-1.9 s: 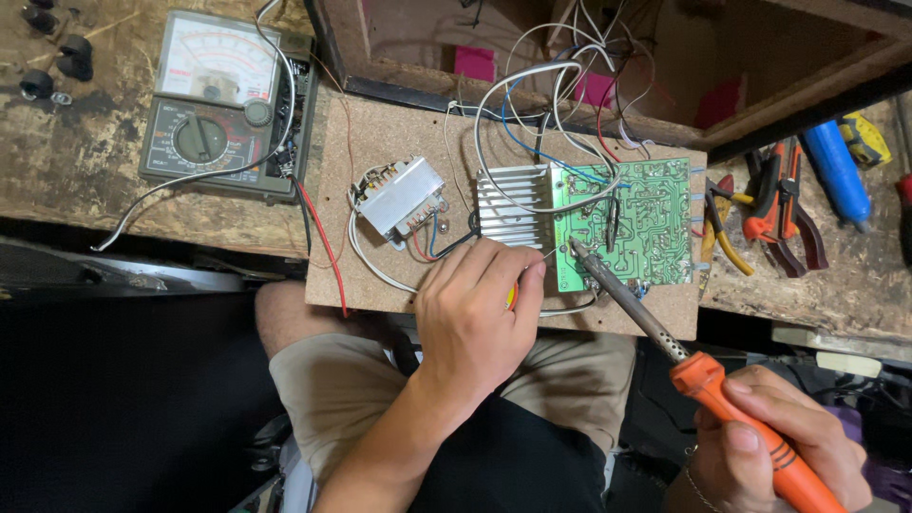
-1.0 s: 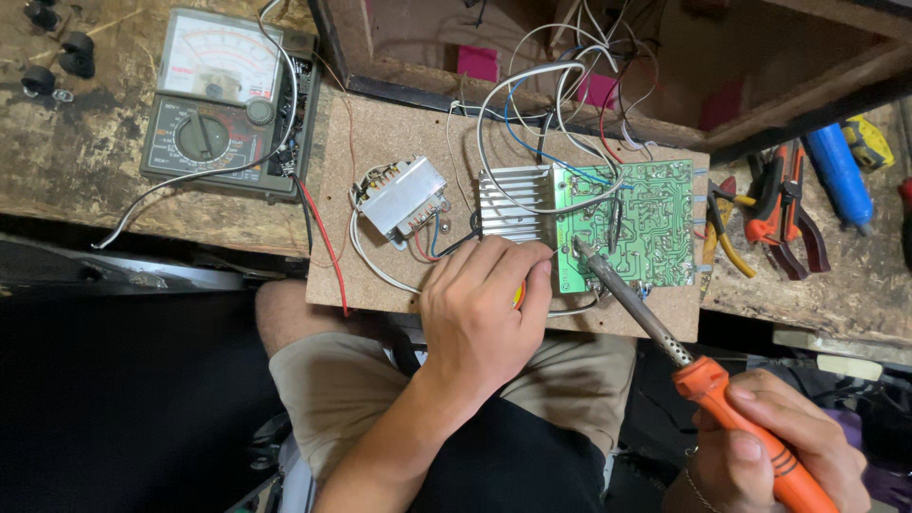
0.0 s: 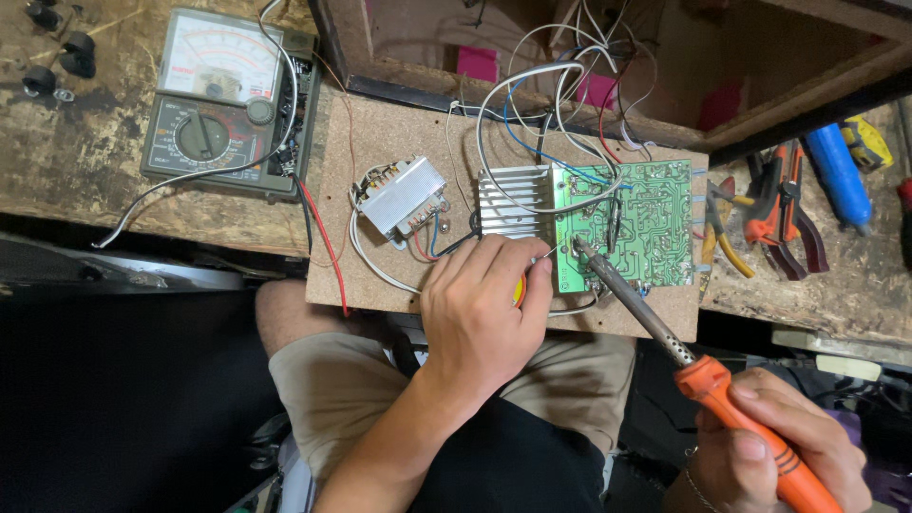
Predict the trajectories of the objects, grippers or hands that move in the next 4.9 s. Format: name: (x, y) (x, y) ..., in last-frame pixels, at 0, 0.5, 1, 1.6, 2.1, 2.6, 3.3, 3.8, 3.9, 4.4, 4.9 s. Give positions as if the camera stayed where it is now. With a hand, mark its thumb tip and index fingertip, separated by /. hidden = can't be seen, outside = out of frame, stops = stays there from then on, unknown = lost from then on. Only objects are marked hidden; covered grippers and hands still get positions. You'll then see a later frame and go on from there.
left hand: (539, 258)/(544, 255) (543, 256)/(549, 256) (541, 256)/(546, 255) (547, 254)/(550, 254) (546, 257)/(546, 252) (544, 252)/(549, 252) (546, 252)/(550, 251) (546, 254)/(549, 250) (546, 254)/(549, 250) (545, 252)/(547, 252) (532, 251)/(533, 237)

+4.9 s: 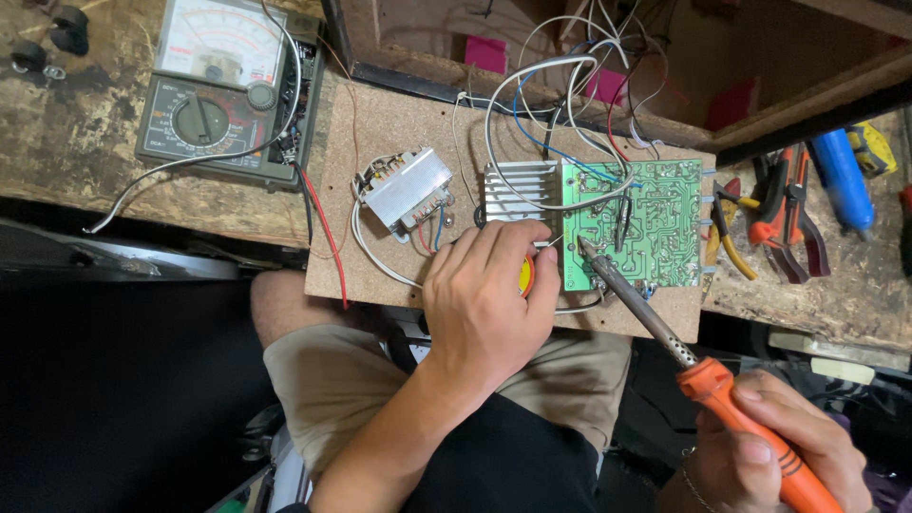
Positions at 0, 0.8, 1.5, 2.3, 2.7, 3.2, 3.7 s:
orange-handled soldering iron: (704, 379) (734, 387) (755, 393) (791, 451) (750, 403) (751, 407) (762, 426)
yellow and red solder spool: (524, 275) (495, 280) (643, 378) (492, 284) (498, 287) stops
left hand: (542, 249)/(542, 235) (509, 258)/(505, 243) (684, 358)/(679, 354) (518, 243)/(523, 234) (525, 245)/(530, 235) stops
right hand: (759, 431)/(748, 393) (869, 421)/(891, 445) (742, 429)/(692, 401) (815, 423)/(854, 416) (780, 425)/(778, 418) (789, 409)/(776, 429) (799, 436)/(799, 435)

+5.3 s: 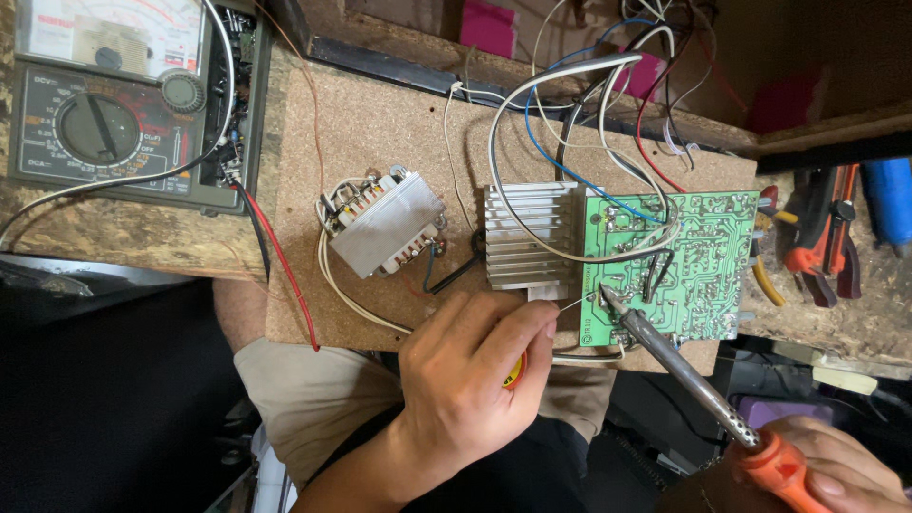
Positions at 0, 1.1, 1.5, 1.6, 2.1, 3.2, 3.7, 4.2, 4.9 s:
orange-handled soldering iron: (771, 459) (880, 435) outside outside (861, 460) (772, 495) (770, 492) (783, 500) (774, 505)
yellow and red solder spool: (513, 370) (410, 384) (380, 264) (389, 290) (558, 429) (544, 407) stops
left hand: (544, 312)/(550, 315) (460, 331)/(423, 296) (421, 248)/(383, 186) (427, 276)/(397, 206) (593, 396)/(585, 402) (570, 368)/(555, 380) stops
right hand: (810, 498)/(816, 471) (871, 446)/(860, 460) outside outside (910, 496)/(854, 461) outside/(819, 506) outside/(818, 504) outside/(820, 511) outside/(822, 512)

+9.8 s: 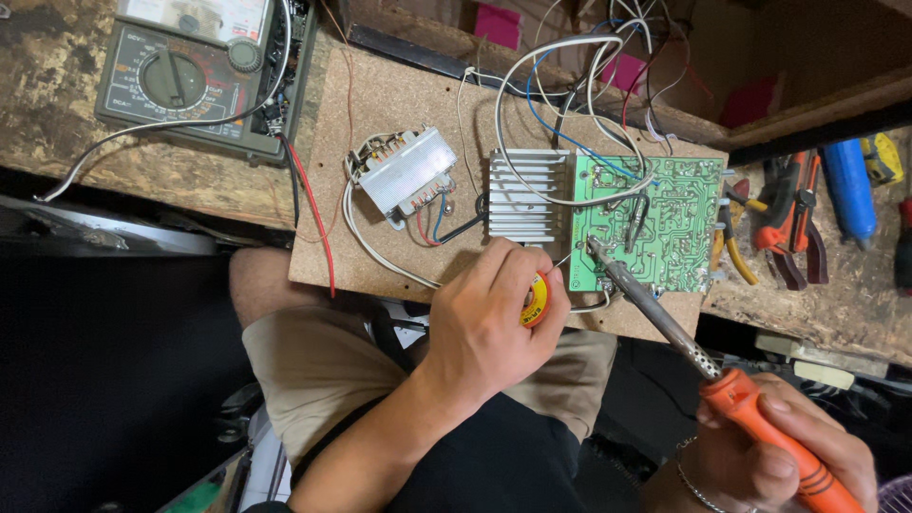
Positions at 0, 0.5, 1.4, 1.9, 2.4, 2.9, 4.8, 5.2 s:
orange-handled soldering iron: (728, 392) (729, 388) (728, 386) (757, 406) (786, 375) (806, 352) (770, 423) (772, 427)
yellow and red solder spool: (532, 299) (533, 297) (535, 294) (522, 299) (502, 266) (517, 264) (537, 273) (541, 272)
left hand: (553, 269)/(543, 276) (553, 268)/(545, 275) (556, 266)/(547, 269) (545, 266)/(533, 273) (533, 244)/(521, 232) (549, 244)/(536, 237) (562, 243)/(550, 246) (565, 242)/(553, 244)
right hand: (790, 448)/(770, 405) (787, 452)/(771, 400) (787, 445)/(769, 401) (828, 474)/(798, 430) unknown

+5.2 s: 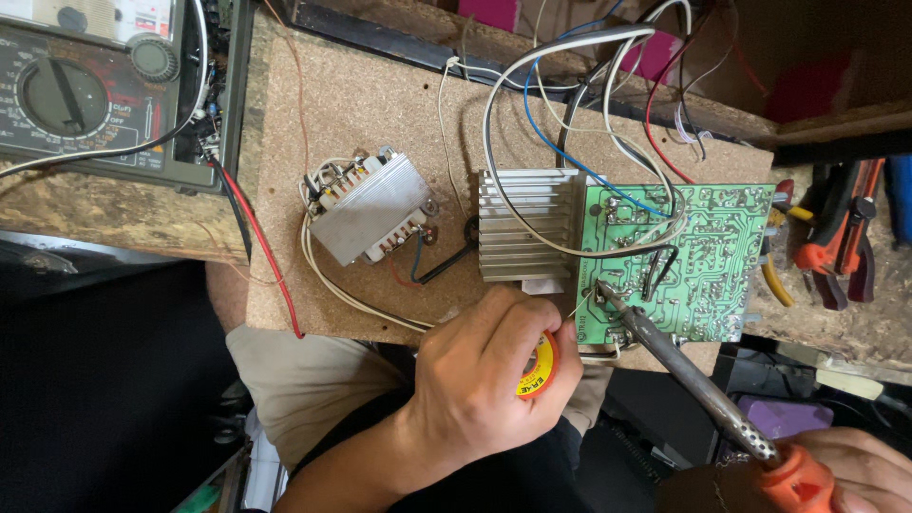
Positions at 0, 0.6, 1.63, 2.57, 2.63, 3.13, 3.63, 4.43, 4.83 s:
orange-handled soldering iron: (797, 476) (806, 483) (810, 482) (882, 475) (888, 474) outside outside (748, 502) outside
yellow and red solder spool: (534, 363) (535, 362) (538, 360) (473, 407) (459, 417) (580, 496) outside outside (493, 473)
left hand: (567, 321)/(551, 329) (569, 320)/(552, 327) (572, 317)/(555, 325) (513, 387)/(482, 357) (496, 393)/(464, 362) (601, 483)/(599, 463) outside outside (538, 424)/(539, 426)

